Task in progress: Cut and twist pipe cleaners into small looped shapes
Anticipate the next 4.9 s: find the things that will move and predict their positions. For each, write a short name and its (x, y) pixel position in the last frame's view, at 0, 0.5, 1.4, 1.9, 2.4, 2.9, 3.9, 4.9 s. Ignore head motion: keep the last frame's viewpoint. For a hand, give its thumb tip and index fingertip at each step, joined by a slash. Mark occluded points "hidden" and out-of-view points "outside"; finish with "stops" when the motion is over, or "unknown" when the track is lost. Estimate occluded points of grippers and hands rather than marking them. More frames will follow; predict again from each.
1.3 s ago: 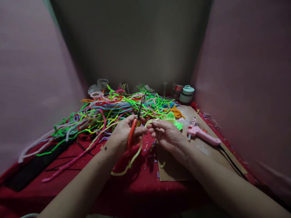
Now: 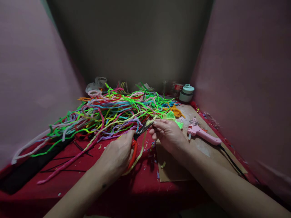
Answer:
scissors with red and yellow handles: (136, 136) (136, 136) (135, 136) (135, 138) (136, 138) (136, 137) (133, 124) (133, 126)
pale yellow pipe cleaner: (143, 148) (141, 146) (138, 149) (138, 148) (139, 142) (140, 142) (138, 155) (129, 151)
left hand: (132, 146)/(136, 136) (129, 144)/(134, 135) (129, 147)/(134, 134) (129, 149)/(134, 137) (127, 148)/(135, 137) (128, 147)/(135, 135) (144, 135)/(141, 127) (143, 137)/(138, 123)
right hand: (152, 123)/(152, 125) (152, 123)/(153, 126) (150, 125)/(152, 127) (150, 124)/(153, 128) (151, 124)/(153, 127) (149, 126)/(151, 129) (149, 128)/(153, 126) (147, 131)/(147, 129)

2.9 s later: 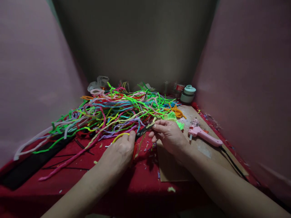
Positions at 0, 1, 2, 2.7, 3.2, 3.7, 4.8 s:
scissors with red and yellow handles: (137, 137) (132, 124) (132, 126) (130, 136) (134, 139) (135, 138) (135, 137)
pale yellow pipe cleaner: (141, 142) (139, 155) (131, 150) (135, 136) (139, 133) (138, 133) (135, 132)
left hand: (129, 147)/(136, 135) (145, 135)/(143, 126) (145, 137)/(140, 123) (126, 144)/(133, 133) (130, 145)/(136, 136) (127, 146)/(134, 135) (125, 146)/(134, 135)
right hand: (151, 126)/(153, 129) (151, 128)/(155, 126) (149, 130)/(149, 129) (153, 124)/(155, 123) (152, 126)/(154, 125) stops

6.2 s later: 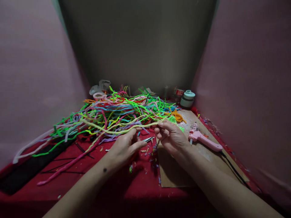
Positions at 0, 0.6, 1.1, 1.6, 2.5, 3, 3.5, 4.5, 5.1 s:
scissors with red and yellow handles: (140, 145) (140, 145) (140, 145) (140, 145) (137, 147) (132, 148) (126, 151) (134, 147) (135, 148)
pale yellow pipe cleaner: (121, 132) (118, 125) (111, 123) (104, 127) (117, 132) (119, 135) (123, 133) (124, 136) (125, 146)
left hand: (141, 144)/(141, 136) (146, 128)/(146, 134) (141, 124)/(139, 129) (143, 126)/(142, 128) (139, 140)/(137, 144) (128, 149)/(129, 149) (121, 162)/(123, 151) (126, 155)/(130, 140) (123, 159)/(133, 142)
right hand: (158, 125)/(161, 125) (150, 131)/(151, 133) (151, 130)/(152, 124) (148, 133)/(149, 133) (150, 130)/(152, 130) (155, 124)/(155, 125) (155, 126)/(156, 126) (151, 132)/(152, 133) (150, 133)/(152, 133)

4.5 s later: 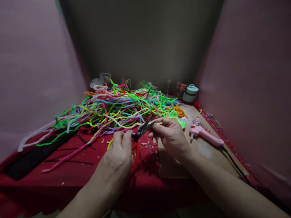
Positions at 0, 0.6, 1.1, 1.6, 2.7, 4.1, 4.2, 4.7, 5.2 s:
scissors with red and yellow handles: (135, 139) (136, 140) (138, 139) (137, 138) hidden (129, 142) stops
pale yellow pipe cleaner: (125, 128) (126, 137) (116, 138) (108, 148) (127, 118) (123, 120) (121, 116) (111, 114) (121, 102)
right hand: (152, 125)/(154, 125) (152, 125)/(154, 126) (152, 127)/(157, 127) (151, 125)/(158, 127) (158, 119)/(162, 119) (138, 142)/(142, 148) (140, 141)/(143, 146) (140, 137)/(144, 143) (146, 126)/(150, 131)

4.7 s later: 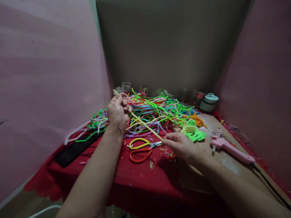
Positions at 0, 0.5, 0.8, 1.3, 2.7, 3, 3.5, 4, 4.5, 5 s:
pale yellow pipe cleaner: (137, 119) (146, 109) (145, 109) (149, 112) (157, 119) (164, 123) (162, 124) (161, 122) (158, 120) (159, 118)
left hand: (123, 95)/(125, 95) (140, 105)/(142, 103) (143, 108)/(145, 106) (145, 106)/(143, 109) (159, 117)/(156, 119) (165, 124)/(162, 125) (163, 125)/(162, 123) (164, 128)/(164, 124) (163, 125)/(161, 116) (163, 122)/(161, 123)
right hand: (162, 142)/(165, 148) (167, 133)/(171, 138) (170, 134)/(174, 139) (166, 122)/(162, 122) (165, 122)/(164, 118) (165, 121)/(162, 124) (160, 125)/(157, 132) (162, 133)/(159, 138) (160, 127)/(158, 131) (159, 128)/(160, 134)

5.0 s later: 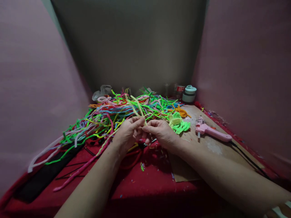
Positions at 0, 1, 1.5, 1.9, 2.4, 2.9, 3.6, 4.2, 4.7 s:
pale yellow pipe cleaner: (141, 117) (137, 117) (138, 119) (134, 119) (136, 119) (138, 121) (140, 119) (140, 118) (140, 117)
left hand: (146, 120)/(145, 121) (147, 121)/(144, 127) (148, 123)/(144, 129) (145, 122)/(141, 126) (145, 122)/(139, 128) (146, 122)/(140, 129) (148, 122)/(144, 128) (146, 123)/(144, 125) (143, 124)/(146, 121)
right hand: (143, 127)/(146, 133) (145, 124)/(143, 132) (145, 132)/(149, 139) (143, 133)/(146, 138) (143, 134)/(148, 138) (144, 128)/(144, 133) (145, 128)/(145, 131) stops

